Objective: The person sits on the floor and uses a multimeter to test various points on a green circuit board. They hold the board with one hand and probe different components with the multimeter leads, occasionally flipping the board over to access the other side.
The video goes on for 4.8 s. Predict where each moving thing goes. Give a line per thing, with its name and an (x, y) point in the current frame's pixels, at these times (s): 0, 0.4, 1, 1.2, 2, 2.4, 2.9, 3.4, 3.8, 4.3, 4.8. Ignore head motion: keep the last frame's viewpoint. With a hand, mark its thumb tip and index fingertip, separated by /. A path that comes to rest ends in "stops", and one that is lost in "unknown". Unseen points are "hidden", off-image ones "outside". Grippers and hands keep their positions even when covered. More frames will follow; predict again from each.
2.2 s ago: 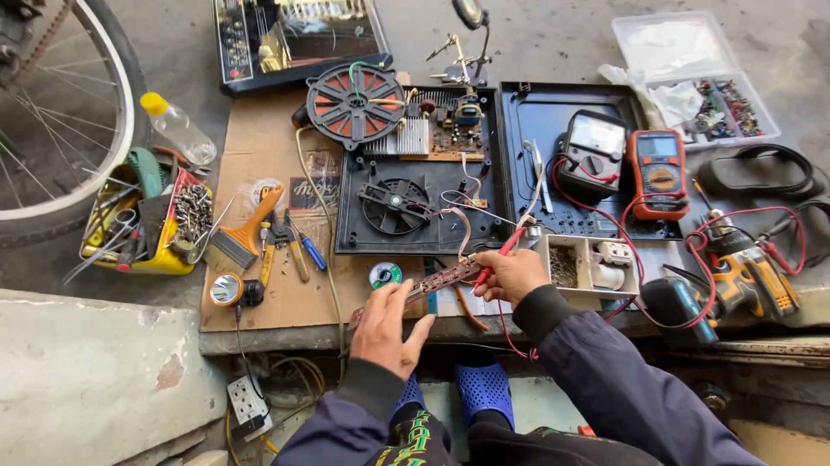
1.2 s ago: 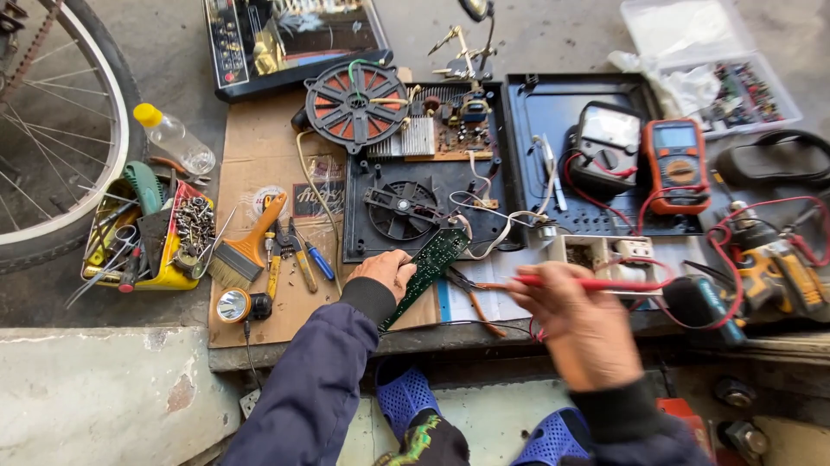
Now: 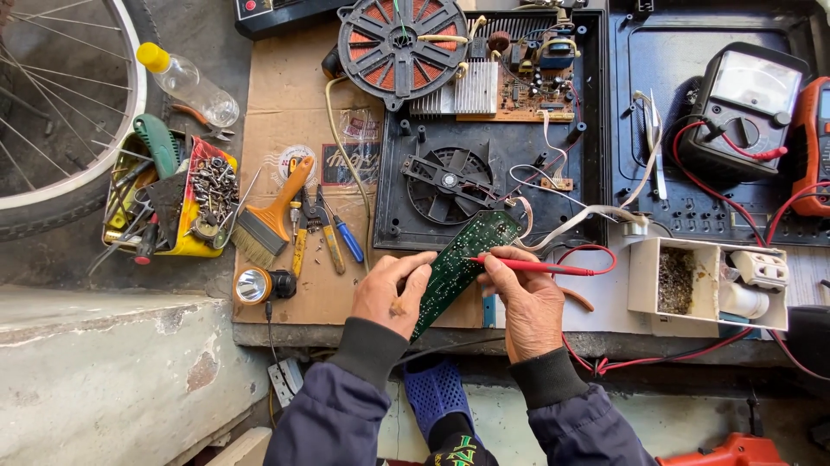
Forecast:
left hand: (425, 266)/(433, 256) (432, 267)/(433, 264) (386, 254)/(396, 251) (389, 259)/(404, 259) (442, 264)/(436, 266) (442, 270)/(439, 266) (444, 273)/(433, 264) (440, 270)/(433, 261) (444, 273)/(435, 263) stops

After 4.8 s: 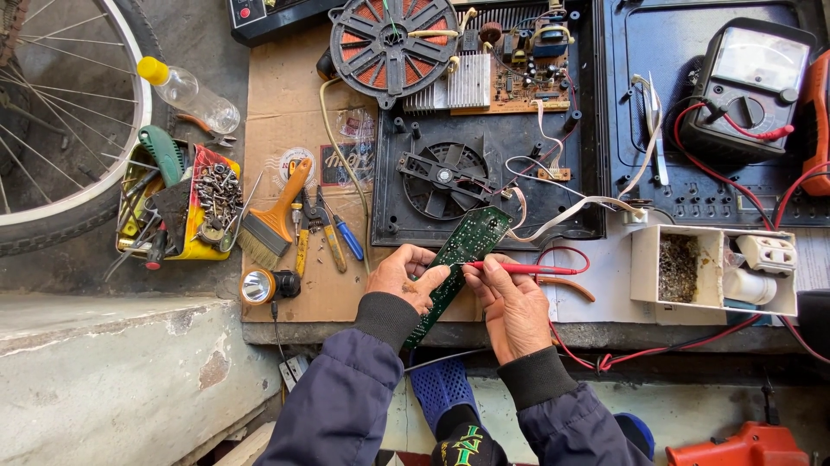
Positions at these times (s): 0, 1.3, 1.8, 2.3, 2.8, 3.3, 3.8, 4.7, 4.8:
green circuit board: (453, 274) (453, 274) (458, 268) (465, 265) (479, 272) (478, 273) (479, 273) (492, 292) (492, 292)
red multimeter probe: (520, 268) (520, 268) (521, 271) (531, 276) (547, 281) (544, 282) (547, 280) (565, 294) (565, 294)
left hand: (446, 270)/(435, 262) (448, 271)/(437, 262) (452, 274)/(440, 269) (456, 282)/(445, 279) (471, 286)/(460, 281) (471, 286)/(462, 281) (471, 286)/(463, 284) (485, 299)/(483, 289) (485, 299)/(483, 289)
right hand: (488, 262)/(489, 256) (490, 262)/(490, 257) (492, 264)/(492, 260) (502, 270)/(501, 266) (518, 274)/(517, 268) (518, 275)/(517, 270) (521, 275)/(519, 271) (543, 297)/(539, 282) (544, 297)/(538, 281)

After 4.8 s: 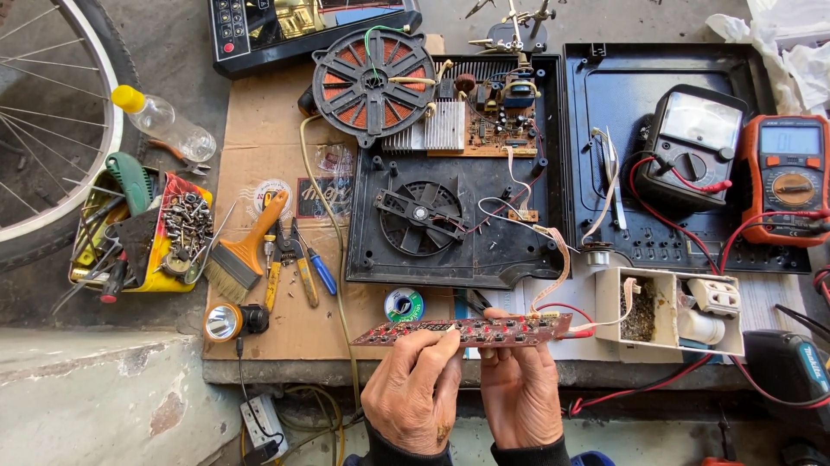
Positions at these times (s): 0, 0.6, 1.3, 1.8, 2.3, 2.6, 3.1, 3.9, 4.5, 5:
green circuit board: (464, 333) (464, 336) (460, 338) (456, 335) (456, 324) (454, 312) (454, 292) stops
red multimeter probe: (534, 334) hidden hidden (528, 335) (543, 329) (546, 322) (537, 308) stops
left hand: (458, 340)/(456, 331) (448, 342)/(458, 339) (438, 346)/(452, 341) (447, 341)/(447, 339) (448, 335)/(442, 328) (450, 321)/(443, 310) (448, 297)/(438, 285) (458, 294)/(448, 282) stops
right hand: (514, 337)/(509, 321) (526, 336)/(519, 316) (524, 337)/(515, 321) (516, 334)/(509, 323) (523, 323)/(521, 317) (523, 316)/(522, 308) (512, 298)/(514, 292) stops

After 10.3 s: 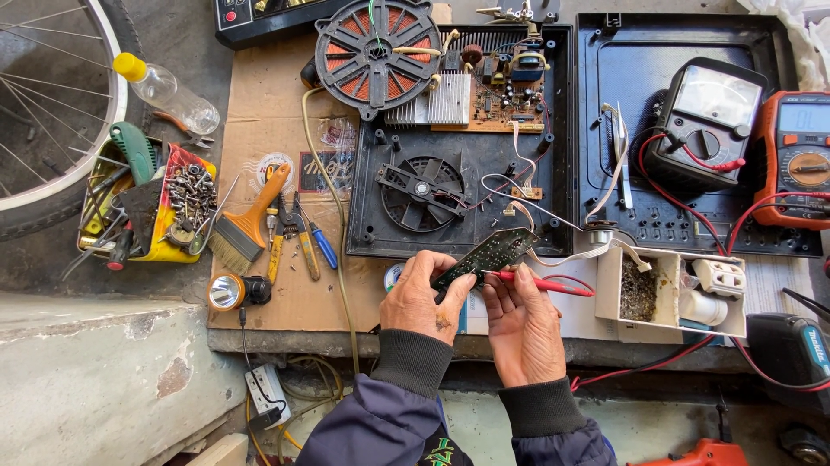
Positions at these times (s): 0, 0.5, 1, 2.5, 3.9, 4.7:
green circuit board: (466, 268) (468, 269) (467, 270) (495, 277) (509, 283) (492, 296)
red multimeter probe: (539, 283) (540, 284) (539, 286) (585, 293) hidden (585, 295)
left hand: (467, 275)/(453, 272) (468, 277)/(456, 276) (469, 276)/(456, 276) (521, 283)/(519, 275) (533, 289)/(528, 283) (507, 304)/(503, 300)
right hand: (522, 272)/(514, 269) (518, 274)/(517, 269) (520, 274)/(516, 270) (574, 292)/(561, 273) (588, 299)/(561, 271) (585, 306)/(560, 285)

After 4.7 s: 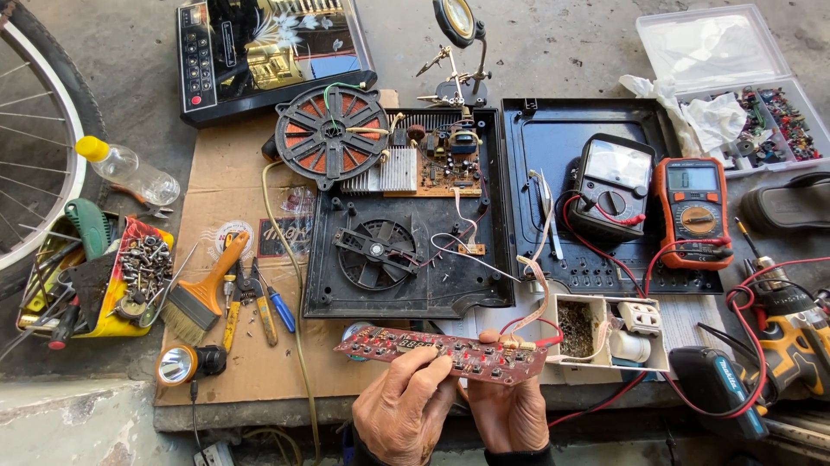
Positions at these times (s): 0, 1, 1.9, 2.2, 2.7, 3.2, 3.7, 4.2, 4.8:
green circuit board: (441, 355) (425, 336) (453, 392) (426, 358) (414, 340) (409, 341) (410, 343) (404, 356) (404, 363)
red multimeter probe: (525, 347) (502, 345) (562, 423) (594, 421) (505, 330) (491, 317) (484, 318) (486, 322) (489, 322)
left hand: (453, 361)/(448, 358) (454, 344)/(450, 318) (460, 392)/(455, 390) (434, 355)/(429, 351) (424, 338)/(424, 333) (421, 335)/(422, 329) (421, 340)/(420, 332) (414, 342)/(411, 328) (402, 350)/(398, 347)
right hand: (526, 357)/(503, 339) (498, 342)/(489, 329) (521, 405)/(519, 396) (536, 400)/(535, 385) (454, 322)/(465, 313) (444, 316)/(451, 308) (442, 321)/(449, 316) (446, 325)/(451, 318) (449, 326)/(451, 320)

